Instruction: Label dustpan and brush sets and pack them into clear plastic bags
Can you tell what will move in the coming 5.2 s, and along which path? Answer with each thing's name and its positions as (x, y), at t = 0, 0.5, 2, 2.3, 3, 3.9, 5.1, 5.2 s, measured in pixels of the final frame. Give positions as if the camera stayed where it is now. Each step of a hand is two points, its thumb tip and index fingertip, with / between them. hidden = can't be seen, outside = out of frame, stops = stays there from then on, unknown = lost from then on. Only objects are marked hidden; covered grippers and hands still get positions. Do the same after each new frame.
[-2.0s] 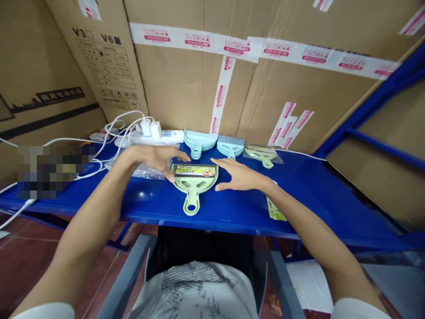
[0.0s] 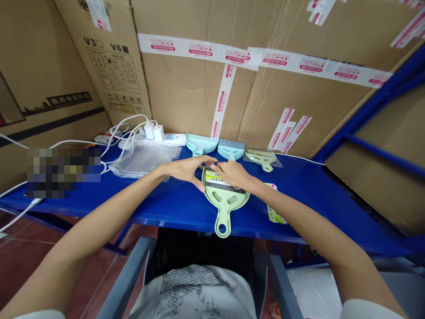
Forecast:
green dustpan and brush set with label: (225, 192) (225, 194) (253, 133) (254, 134) (252, 136) (236, 172) (217, 161) (218, 161)
clear plastic bag: (143, 159) (143, 159) (158, 161) (165, 167) (197, 186) (204, 202) (190, 191) (190, 191)
left hand: (206, 191)/(220, 163) (213, 178)/(216, 166) (153, 158)/(149, 151) (162, 161)/(163, 154) (199, 165)/(206, 163) (211, 170)/(211, 170) (181, 133)/(174, 151) (185, 150)/(179, 157)
right hand: (210, 167)/(217, 171) (215, 170)/(219, 175) (264, 145)/(264, 127) (266, 145)/(265, 125) (261, 144)/(265, 127) (247, 173)/(237, 158) (227, 169)/(225, 152) (228, 169)/(227, 151)

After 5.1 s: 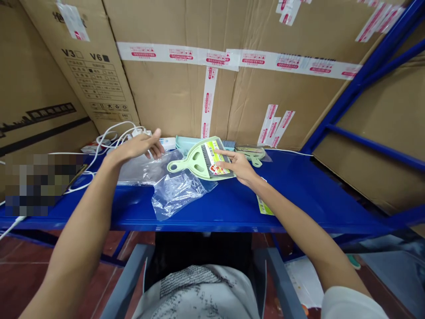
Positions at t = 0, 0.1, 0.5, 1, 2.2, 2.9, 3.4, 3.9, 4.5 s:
green dustpan and brush set with label: (205, 160) (205, 160) (200, 173) (201, 157) (211, 154) (215, 153) (217, 154) (270, 143) (252, 149)
clear plastic bag: (181, 192) (181, 192) (182, 190) (181, 166) (204, 158) (220, 156) (222, 155) (270, 144) (254, 151)
left hand: (167, 136)/(162, 154) (172, 152)/(168, 160) (181, 160)/(185, 155) (159, 124)/(180, 132) (187, 144)/(195, 147) (192, 145)/(199, 151) (193, 144)/(200, 149) (192, 144)/(200, 154) (195, 146)/(199, 158)
right hand: (214, 167)/(213, 150) (216, 167)/(214, 149) (207, 176)/(204, 161) (213, 163)/(213, 145) (233, 142)/(232, 136) (239, 144)/(235, 142) (232, 153)/(232, 140) (279, 135)/(274, 126) (251, 140)/(246, 138)

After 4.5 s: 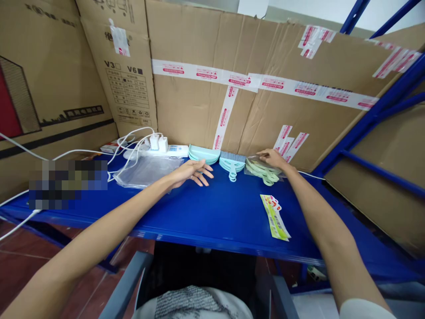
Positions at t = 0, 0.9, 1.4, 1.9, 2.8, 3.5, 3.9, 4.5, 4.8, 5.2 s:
light blue dustpan: (204, 154) (204, 154) (207, 157) (215, 153) (208, 196) (204, 199) (205, 197) (196, 197) stops
light blue dustpan: hidden hidden hidden (228, 161) (236, 203) (242, 204) stops
left hand: (211, 159)/(212, 171) (182, 149)/(183, 153) (201, 170)/(198, 169) (205, 172)/(201, 176) (189, 237)/(200, 239) (192, 235)/(200, 230) (205, 196)/(208, 191) (205, 190)/(207, 189) stops
right hand: (263, 158)/(258, 155) (262, 179)/(263, 177) (279, 166)/(280, 162) (286, 164)/(281, 165) (238, 196)/(234, 183) (245, 202)/(238, 190) (264, 187)/(263, 190) (266, 199)/(267, 196) (263, 201)/(267, 197) (264, 203)/(268, 197)

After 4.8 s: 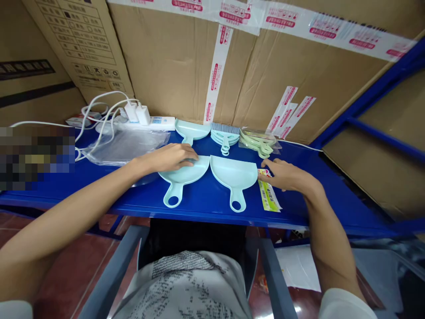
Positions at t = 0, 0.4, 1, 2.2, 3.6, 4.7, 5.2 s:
light blue hand brush: (225, 136) (225, 136) (225, 136) (225, 136) (221, 129) (181, 153) (234, 174)
light blue hand brush: hidden hidden hidden hidden (219, 133) (168, 167) (183, 167)
yellow-green paper label: (268, 191) (272, 195) (270, 194) (261, 180) stops
left hand: (193, 164)/(198, 163) (193, 163)/(196, 162) (193, 163)/(196, 162) (192, 163)/(196, 162) (187, 140)/(188, 143) (160, 107)/(162, 112) (156, 189)/(182, 176)
right hand: (258, 174)/(262, 170) (259, 176)/(264, 170) (257, 171)/(262, 166) (260, 161)/(262, 156) (226, 132)/(229, 135) (202, 166)/(199, 169) (247, 203)/(240, 193)

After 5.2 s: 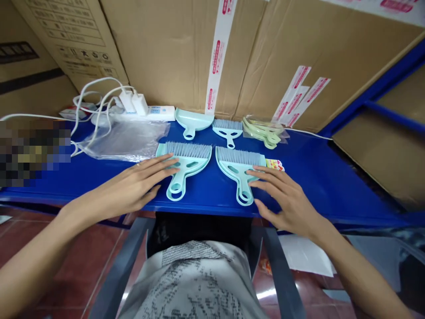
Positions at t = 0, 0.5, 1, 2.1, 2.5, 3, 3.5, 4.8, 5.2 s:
yellow-green paper label: (274, 166) (274, 166) (274, 166) (279, 179) (282, 179) (297, 163) (210, 122) (185, 156) (185, 155)
yellow-green paper label: hidden hidden hidden hidden hidden (287, 167) (214, 138) (238, 156) (240, 157)
left hand: (159, 184)/(184, 170) (168, 179)/(189, 174) (168, 180)/(187, 177) (173, 196)/(202, 192) (240, 204)/(241, 205) (242, 205)/(240, 194) (205, 133)/(207, 127) (186, 161)/(193, 149) (189, 158)/(194, 147)
right hand: (254, 196)/(247, 186) (250, 183)/(238, 175) (252, 183)/(235, 178) (270, 167)/(275, 158) (277, 164)/(278, 161) (295, 151)/(295, 151) (227, 128)/(224, 119) (241, 162)/(234, 151) (241, 151)/(236, 145)

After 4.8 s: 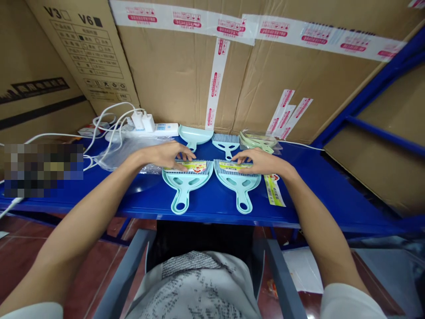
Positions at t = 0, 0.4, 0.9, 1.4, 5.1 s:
yellow-green paper label: (188, 167) (188, 166) (187, 166) (192, 165) (179, 184)
left hand: (188, 171)/(194, 161) (191, 168)/(195, 159) (193, 152)/(192, 150) (193, 169)/(198, 163) unknown
right hand: (238, 172)/(231, 162) (238, 162)/(233, 156) (251, 136)/(250, 141) (249, 140)/(248, 145) unknown

